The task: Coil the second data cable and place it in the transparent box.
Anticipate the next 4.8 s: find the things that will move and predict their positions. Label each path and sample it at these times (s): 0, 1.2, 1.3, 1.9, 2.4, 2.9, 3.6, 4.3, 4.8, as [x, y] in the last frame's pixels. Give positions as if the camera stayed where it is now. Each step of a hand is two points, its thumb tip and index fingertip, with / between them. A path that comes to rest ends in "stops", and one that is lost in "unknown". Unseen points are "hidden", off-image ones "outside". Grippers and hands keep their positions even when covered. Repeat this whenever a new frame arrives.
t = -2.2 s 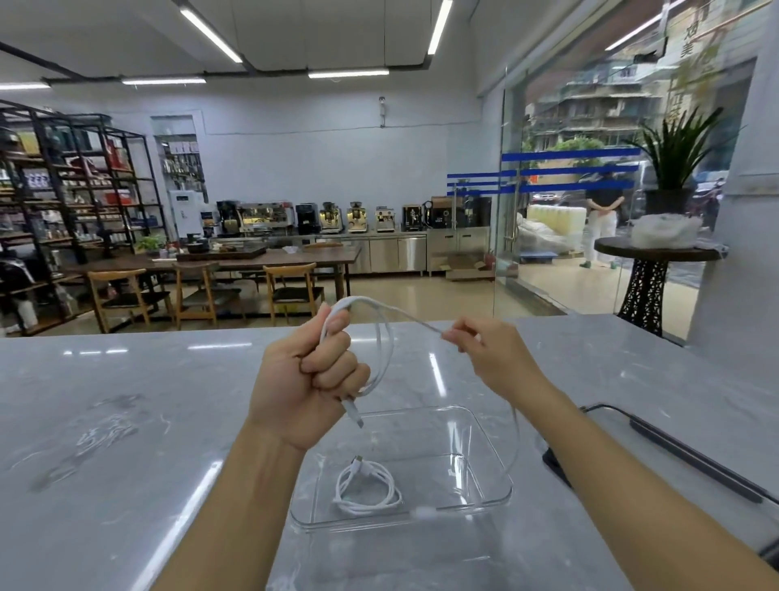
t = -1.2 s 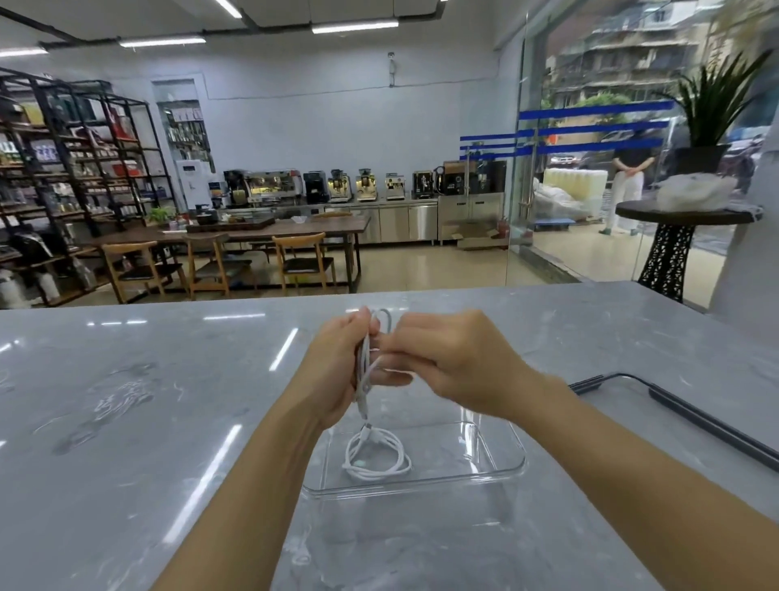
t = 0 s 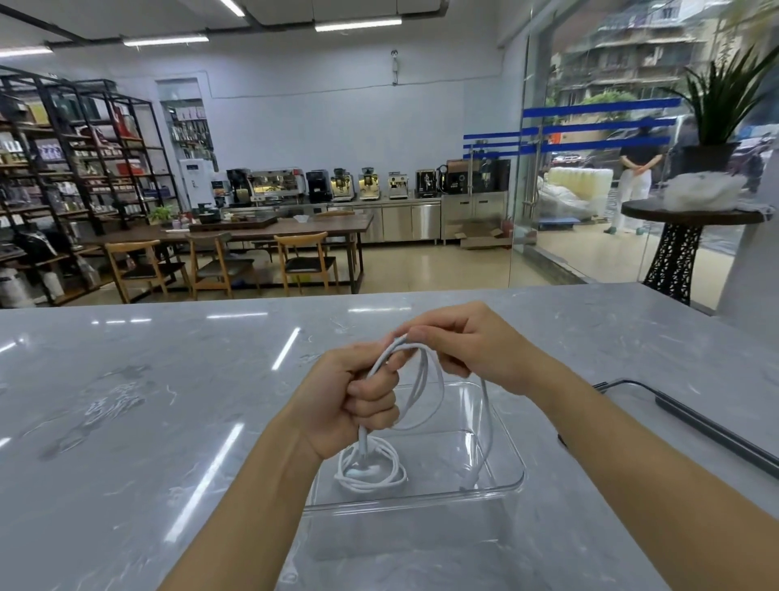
white data cable: [408, 384] [401, 361] [407, 363] [369, 365] [393, 355] [403, 362] [369, 361] [410, 364] [403, 379]
left hand: [392, 338]/[399, 365] [368, 338]/[394, 360] [363, 331]/[399, 352] [338, 319]/[352, 339] [354, 318]/[363, 345] [365, 330]/[375, 345] [333, 321]/[335, 339] [368, 378]/[382, 407] [394, 381]/[395, 384]
right hand: [408, 330]/[393, 334] [404, 323]/[394, 343] [411, 324]/[404, 346] [409, 369]/[426, 389] [422, 315]/[418, 304] [411, 365]/[399, 341] [425, 377]/[425, 387] [432, 333]/[428, 359] [423, 351]/[420, 379]

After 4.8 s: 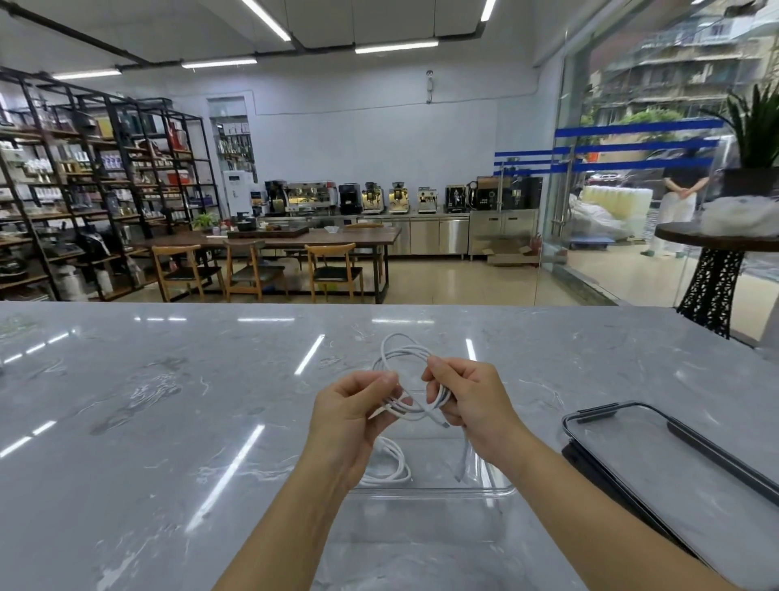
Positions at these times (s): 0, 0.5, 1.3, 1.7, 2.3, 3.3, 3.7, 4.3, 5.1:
white data cable: [408, 380] [414, 402] [401, 440] [400, 436] [420, 433] [423, 435] [409, 434] [407, 445] [405, 451]
left hand: [399, 381]/[400, 383] [390, 401]/[376, 381] [372, 399]/[383, 389] [365, 426]/[387, 421] [409, 420]/[427, 414] [424, 423]/[424, 402] [414, 413]/[414, 408] [388, 435]/[402, 423] [398, 439]/[402, 430]
right hand: [428, 356]/[423, 381] [431, 373]/[427, 401] [421, 447]/[427, 448] [429, 449]/[427, 444] [441, 434]/[444, 385] [438, 413]/[425, 398] [425, 404]/[423, 411] [411, 411]/[416, 416] [406, 420]/[413, 421]

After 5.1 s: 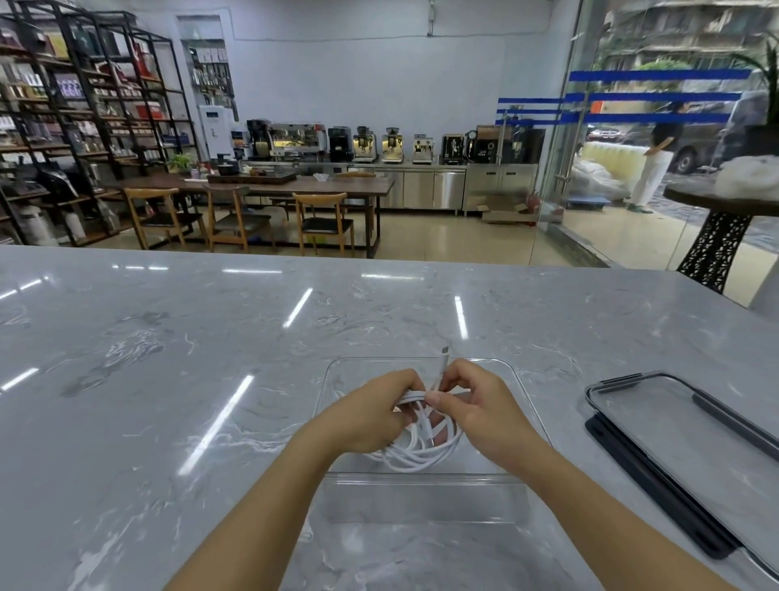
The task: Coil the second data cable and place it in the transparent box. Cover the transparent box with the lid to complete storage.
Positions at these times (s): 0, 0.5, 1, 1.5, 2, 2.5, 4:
white data cable: [426, 429] [428, 433] [417, 440] [424, 441] [434, 421] [456, 413] [470, 435]
left hand: [416, 415]/[422, 405] [439, 393]/[441, 412] [425, 398]/[437, 407] [428, 401]/[439, 415] [438, 387]/[442, 394] [444, 393]/[437, 393] [660, 362]/[591, 326]
right hand: [427, 395]/[438, 397] [432, 395]/[436, 393] [427, 395]/[427, 383] [429, 403]/[442, 398] [440, 405]/[446, 399] [477, 388]/[466, 385] outside

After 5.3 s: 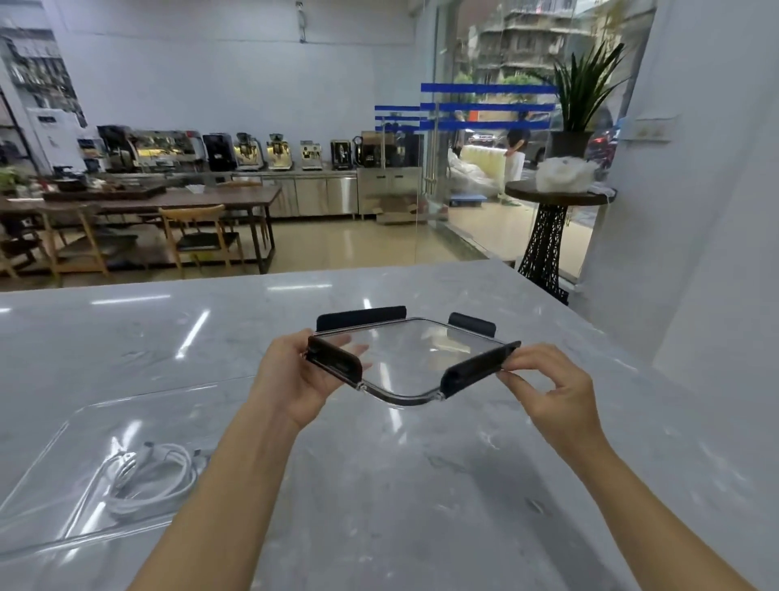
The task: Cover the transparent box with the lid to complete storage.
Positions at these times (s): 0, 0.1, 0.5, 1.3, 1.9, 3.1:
clear lid with black latches: [408, 353] [396, 365] [317, 407] [192, 434] [177, 443] [179, 447]
left hand: [326, 344]/[340, 328] [306, 354]/[301, 323] [181, 326]/[228, 345] [55, 440]/[72, 426] [27, 450]/[48, 437] [49, 444]/[30, 447]
right hand: [502, 370]/[499, 366] [510, 359]/[504, 351] [413, 357]/[414, 355] [280, 373]/[307, 379] [272, 388]/[279, 377] [260, 402]/[299, 403]

